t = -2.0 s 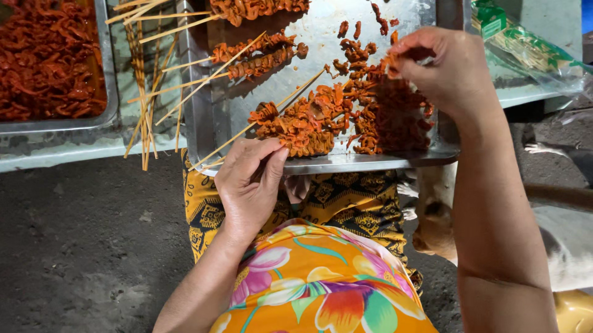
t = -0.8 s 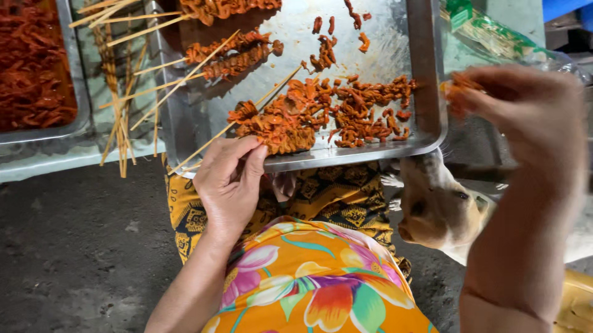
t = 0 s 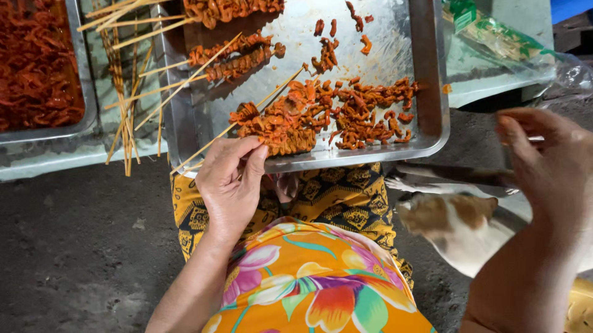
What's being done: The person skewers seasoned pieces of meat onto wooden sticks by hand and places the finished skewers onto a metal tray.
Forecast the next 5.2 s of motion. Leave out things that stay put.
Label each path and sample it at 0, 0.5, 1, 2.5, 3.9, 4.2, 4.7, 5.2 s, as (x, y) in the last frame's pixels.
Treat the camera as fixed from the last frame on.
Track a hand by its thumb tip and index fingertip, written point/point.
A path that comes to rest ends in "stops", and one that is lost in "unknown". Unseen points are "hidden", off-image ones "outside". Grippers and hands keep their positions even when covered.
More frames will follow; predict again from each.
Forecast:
clump of orange meat scraps: (403, 91) (414, 95) (424, 100) hidden hidden hidden hidden hidden
left hand: (263, 150)/(256, 141) (265, 153)/(257, 144) (265, 153)/(257, 145) (266, 155)/(259, 148) (262, 158)/(254, 152) stops
right hand: (500, 125)/(505, 113) (383, 105)/(380, 91) (429, 102)/(429, 88) (375, 92)/(376, 84) (381, 108)/(385, 98) (355, 119)/(346, 101) (360, 119)/(363, 108) (325, 126)/(324, 114)

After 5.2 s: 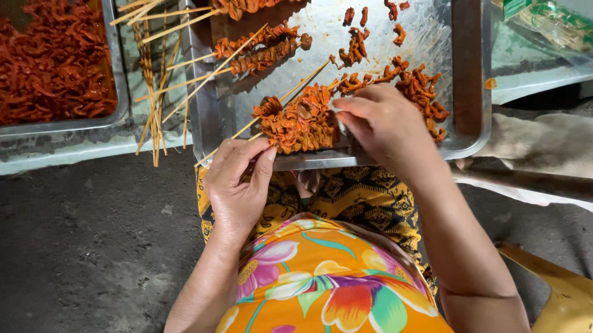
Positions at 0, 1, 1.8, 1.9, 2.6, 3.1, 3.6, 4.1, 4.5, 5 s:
full skewer of orange meat: (298, 118) (300, 121) (310, 131) (310, 130) (310, 129) (312, 128) (311, 125) (308, 130) (304, 122) (290, 119)
orange meat piece: hidden (371, 100) (361, 94) (361, 94) (360, 92) (355, 97) (350, 91) (341, 105) (332, 97) hidden
left hand: (273, 148)/(266, 142) (275, 151)/(270, 146) (290, 155)/(286, 146) (289, 155)/(285, 145) (286, 153)/(282, 144) (287, 154)/(283, 144) (285, 153)/(280, 143) (285, 160)/(281, 149) (281, 152)/(277, 146) (264, 150)/(257, 144)
right hand: (342, 118)/(341, 105) (383, 95)/(380, 84) (379, 91)/(376, 80) (379, 92)/(376, 80) (375, 88)/(374, 78) (370, 91)/(369, 82) (368, 95)/(368, 83) (363, 99)/(359, 86) (358, 112)/(358, 86) (414, 31)/(417, 29)

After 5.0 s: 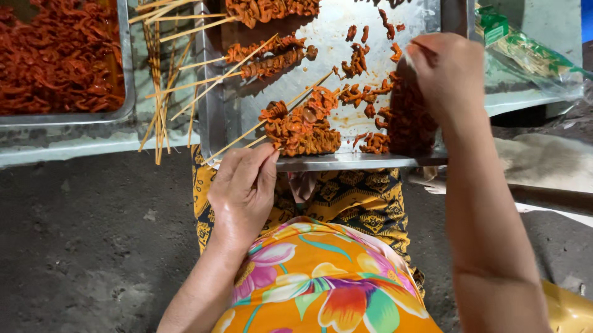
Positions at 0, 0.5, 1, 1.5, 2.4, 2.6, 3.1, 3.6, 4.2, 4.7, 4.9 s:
full skewer of orange meat: (299, 124) (305, 123) (314, 127) (309, 124) (307, 138) (307, 136) (302, 123) stops
orange meat piece: (397, 53) (378, 79) (356, 100) (349, 102) (334, 108) (331, 108) (326, 100) hidden hidden hidden hidden
small reddish meat piece: (365, 34) (365, 34) (365, 34) (365, 34) (365, 34) (365, 34) (365, 34) (366, 30) (351, 84) (336, 94) (334, 93)
left hand: (272, 154)/(267, 147) (280, 156)/(275, 148) (286, 158)/(283, 150) (279, 159)/(278, 147) (277, 173)/(280, 156) (280, 167)/(280, 152) (278, 154)/(273, 147) stops
right hand: (411, 50)/(413, 48) (385, 69)/(389, 65) (374, 99)/(372, 88) (368, 101)/(366, 88) (349, 118)/(354, 104) (344, 121)/(347, 104) (411, 84)/(412, 78) (373, 33)/(376, 28) (372, 75)/(369, 64) (360, 97)/(357, 84) (354, 100)/(356, 84)

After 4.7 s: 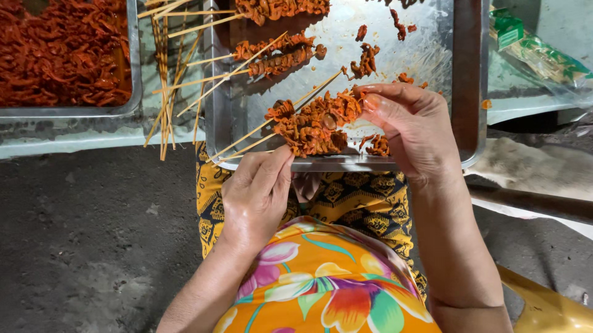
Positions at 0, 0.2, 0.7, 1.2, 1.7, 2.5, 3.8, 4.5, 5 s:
full skewer of orange meat: (319, 125) (318, 122) (326, 130) (347, 103) hidden hidden hidden (371, 89) (362, 90)
red marinated meat strip: hidden hidden hidden hidden hidden (155, 14) outside (426, 62) (413, 65)
left hand: (290, 158)/(288, 149) (289, 159)/(288, 147) (296, 165)/(297, 151) (323, 147)/(322, 125) (346, 119)/(353, 95) (371, 112)/(372, 89) (354, 146)/(360, 127) (334, 128)/(332, 115) (323, 128)/(324, 112)
right hand: (375, 101)/(372, 88) (369, 104)/(372, 88) (388, 99)/(386, 98) (382, 43)/(385, 29) (144, 37)/(139, 31) (150, 14)/(149, 4) outside (450, 57)/(448, 45) (434, 65)/(437, 52)

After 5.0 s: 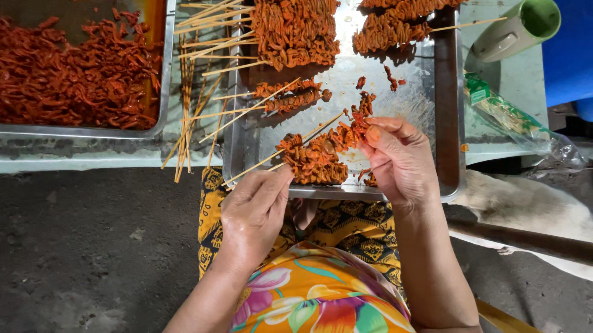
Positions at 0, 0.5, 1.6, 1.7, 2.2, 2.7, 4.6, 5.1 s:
full skewer of orange meat: (322, 149) (320, 152) (324, 142) (323, 141) (330, 135) (337, 137) hidden outside
red marinated meat strip: (362, 130) (357, 131) (356, 119) (355, 114) (357, 114) (362, 115) hidden hidden
right hand: (378, 132)/(380, 121) (373, 133)/(373, 122) (352, 137)/(359, 112) (358, 138)/(360, 110) (327, 151)/(335, 126) (320, 161)/(321, 135) (382, 149)/(383, 141) (377, 160)/(376, 149)

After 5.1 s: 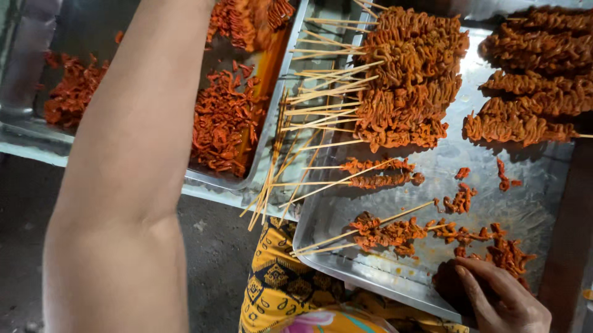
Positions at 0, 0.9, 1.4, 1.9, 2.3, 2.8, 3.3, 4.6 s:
wooden skewer with a small clump of meat: (365, 225) (365, 225) (356, 218) (359, 220) (343, 211) stops
partly filled skewer of orange meat: (391, 234) (391, 234) (391, 234) (391, 234) (391, 234) (385, 233) (386, 236) (407, 223)
left hand: (224, 15)/(229, 12) (333, 236)/(335, 228) (336, 224)/(334, 223) (334, 229)/(333, 222) (317, 223)/(327, 205) (336, 245)/(344, 237) (335, 249)/(335, 241) (357, 238)/(357, 232)
right hand: (463, 269)/(465, 256) (462, 267)/(468, 258) (455, 266)/(461, 256) (456, 267)/(463, 257) (457, 267)/(465, 258) (456, 266)/(464, 259) (454, 264)/(460, 258) (478, 299)/(502, 280)

